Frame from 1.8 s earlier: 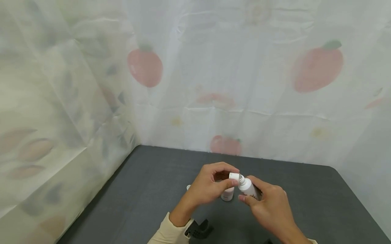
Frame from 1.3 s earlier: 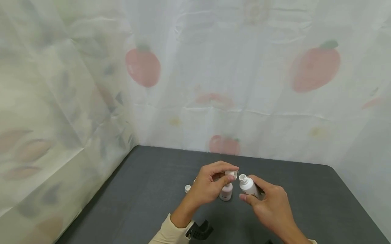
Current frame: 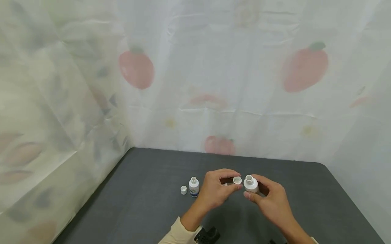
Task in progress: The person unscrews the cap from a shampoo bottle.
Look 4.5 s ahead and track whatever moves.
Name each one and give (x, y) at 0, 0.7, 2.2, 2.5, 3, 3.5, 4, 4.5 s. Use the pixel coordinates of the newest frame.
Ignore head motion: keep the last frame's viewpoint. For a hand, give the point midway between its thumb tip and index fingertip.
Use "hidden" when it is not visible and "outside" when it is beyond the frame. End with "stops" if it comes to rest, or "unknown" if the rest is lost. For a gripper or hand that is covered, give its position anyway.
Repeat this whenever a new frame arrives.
white shampoo bottle: (251, 185) (255, 184) (260, 186) (260, 187) (259, 189) (259, 191) (258, 192) (258, 194)
white shampoo bottle cap: (237, 180) (241, 181) (243, 182) (243, 183) (244, 184) (244, 185) stops
left hand: (239, 183) (242, 183) (244, 184) (244, 185) (244, 186) stops
right hand: (242, 187) (246, 184) (251, 186) (252, 187) (251, 190) (251, 192) (251, 193) (251, 195)

